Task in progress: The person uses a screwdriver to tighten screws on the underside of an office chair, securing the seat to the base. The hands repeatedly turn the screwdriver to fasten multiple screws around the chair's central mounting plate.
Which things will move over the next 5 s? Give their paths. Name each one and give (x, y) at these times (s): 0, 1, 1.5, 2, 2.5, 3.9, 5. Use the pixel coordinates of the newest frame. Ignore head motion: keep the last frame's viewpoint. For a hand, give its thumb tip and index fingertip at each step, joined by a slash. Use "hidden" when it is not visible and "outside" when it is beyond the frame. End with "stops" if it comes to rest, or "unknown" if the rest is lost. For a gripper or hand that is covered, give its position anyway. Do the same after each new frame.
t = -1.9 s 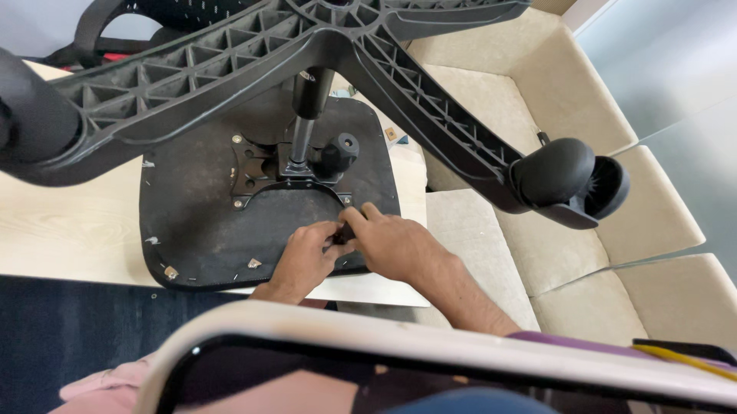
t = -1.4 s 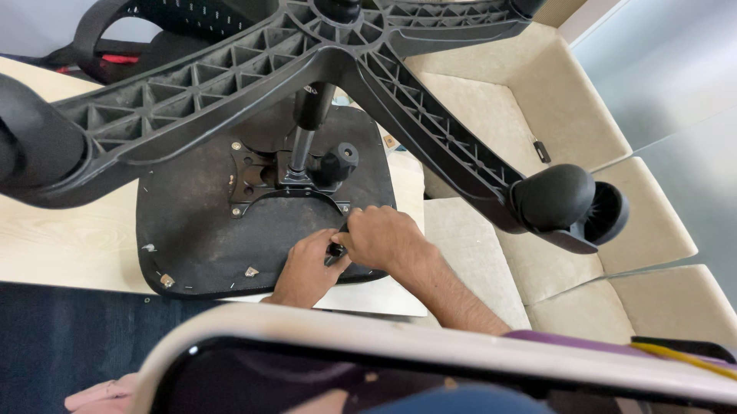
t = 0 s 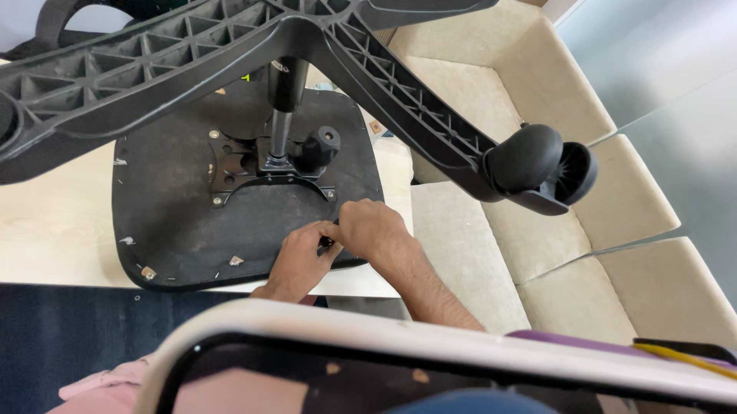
left hand: (342, 245)/(341, 234) (338, 241)/(327, 228) (325, 249)/(321, 245) (326, 258)/(317, 260) (318, 252)/(325, 252) (323, 255)/(325, 253) (324, 260)/(318, 258)
right hand: (322, 230)/(355, 237) (316, 215)/(346, 225) (351, 232)/(342, 208) (318, 217)/(343, 227) (349, 245)/(335, 222) (329, 248)/(339, 230) (349, 243)/(335, 240)

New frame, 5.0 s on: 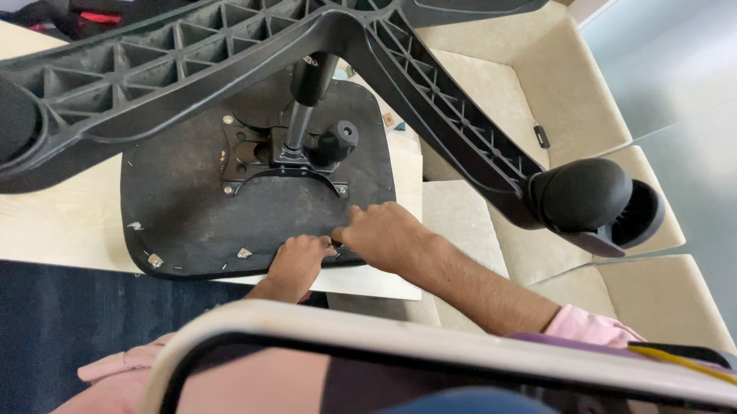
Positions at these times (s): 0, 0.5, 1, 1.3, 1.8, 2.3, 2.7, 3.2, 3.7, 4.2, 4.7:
black-handled screwdriver: (336, 241) (332, 237) (337, 230) (340, 225) (341, 229) (342, 232) (345, 226) (336, 233) (334, 221) (341, 218) (326, 235)
left hand: (331, 252)/(324, 249) (332, 247)/(326, 247) (333, 244)/(327, 245) (330, 246)/(324, 246) (329, 250)/(323, 249) (343, 247)/(342, 226) (340, 237)/(342, 224) (343, 242)/(336, 224) (328, 234)/(337, 221) (336, 235)/(338, 223) (330, 244)/(332, 231)
right hand: (361, 240)/(346, 236) (341, 243)/(340, 242) (308, 224)/(320, 219) (311, 194)/(337, 237) (365, 174)/(336, 209) (357, 182)/(367, 222) (358, 174)/(351, 212) (344, 175)/(349, 225) (370, 173)/(347, 222) (368, 177)/(342, 202) (338, 181)/(346, 230)

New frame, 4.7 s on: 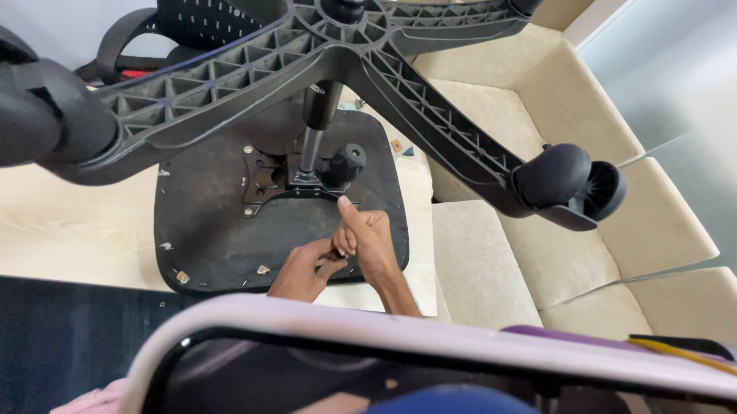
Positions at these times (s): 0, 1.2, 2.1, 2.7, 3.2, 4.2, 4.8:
black-handled screwdriver: (337, 252) (344, 240) (357, 237) (355, 240) (346, 249) (341, 251) (356, 244)
left hand: (342, 261)/(343, 249) (348, 250)/(346, 228) (357, 256)/(357, 231) (349, 256)/(350, 234) (347, 258)/(344, 237) (353, 258)/(346, 237) (352, 258)/(353, 236)
right hand: (345, 199)/(355, 245) (336, 238)/(344, 215) (359, 238)/(364, 218) (363, 240)/(361, 223) (349, 244)/(349, 229) (345, 245)/(350, 229) (368, 245)/(367, 224)

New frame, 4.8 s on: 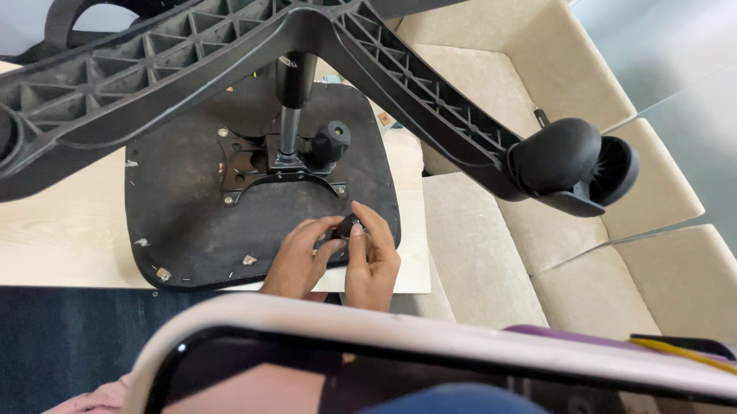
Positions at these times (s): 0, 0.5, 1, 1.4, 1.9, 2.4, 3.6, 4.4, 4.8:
black-handled screwdriver: (343, 228) (343, 227) (343, 225) (345, 214) (365, 226) (362, 227) (341, 226) (351, 225) (360, 229)
left hand: (340, 243)/(340, 219) (340, 241)/(337, 220) (351, 238)/(339, 220) (352, 231)/(344, 211) (360, 240)/(359, 220) (359, 246)/(356, 224) (343, 241)/(344, 214) (347, 243)/(349, 217) (356, 247)/(352, 219)
right hand: (355, 229)/(353, 207) (346, 229)/(349, 207) (348, 224)/(348, 203) (356, 214)/(349, 189) (350, 220)/(369, 198) (349, 224)/(355, 200) (326, 227)/(336, 210) (337, 225)/(352, 213) (350, 221)/(361, 209)

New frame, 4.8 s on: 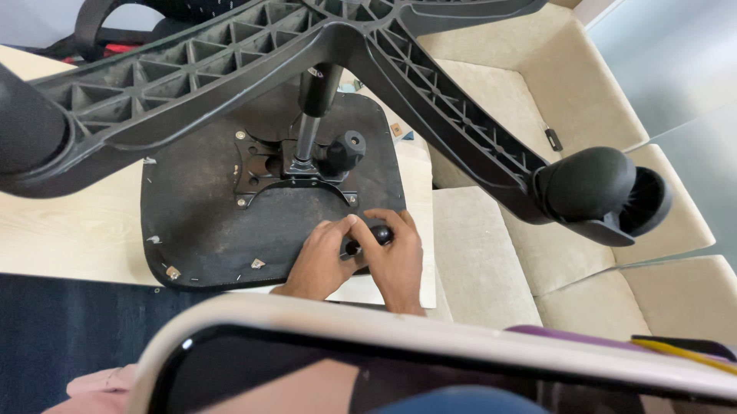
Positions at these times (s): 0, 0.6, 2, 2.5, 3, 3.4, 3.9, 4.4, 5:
black-handled screwdriver: (368, 238) (363, 237) (345, 229) (350, 233) (347, 238) (349, 240) (345, 240) (344, 233) (349, 227)
left hand: (363, 256)/(360, 228) (359, 253)/(364, 229) (333, 262)/(333, 253) (336, 262)/(331, 257) (334, 265)/(329, 254) (332, 265)/(330, 254) (330, 259)/(324, 256) (332, 263)/(325, 259) (331, 270)/(323, 259)
right hand: (359, 230)/(370, 219) (356, 238)/(356, 214) (345, 230)/(345, 209) (362, 230)/(359, 210) (350, 233)/(355, 214) (349, 237)/(353, 217) (337, 232)/(346, 213) (348, 218)/(348, 203) (359, 224)/(358, 202)

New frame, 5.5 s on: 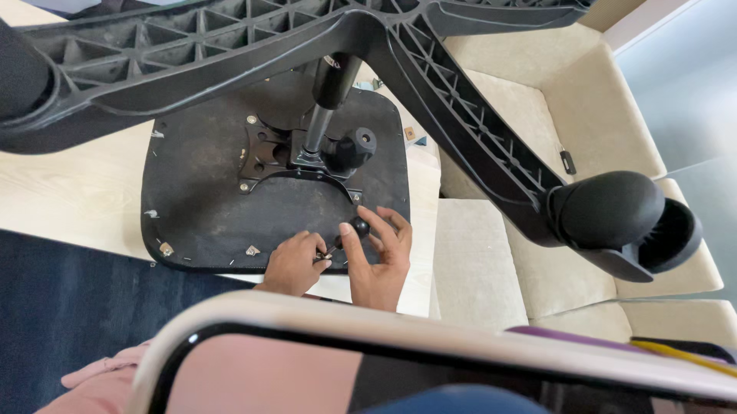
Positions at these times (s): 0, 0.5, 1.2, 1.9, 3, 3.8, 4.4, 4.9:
black-handled screwdriver: (351, 232) (354, 243) (351, 230) (341, 222) (348, 226) (343, 222) stops
right hand: (347, 229)/(359, 210) (350, 237)/(360, 220) (360, 224)/(359, 202) (345, 212)/(353, 193) (350, 214)/(357, 200) (345, 210)/(352, 195) (354, 213)/(356, 193) (361, 205)/(359, 189)

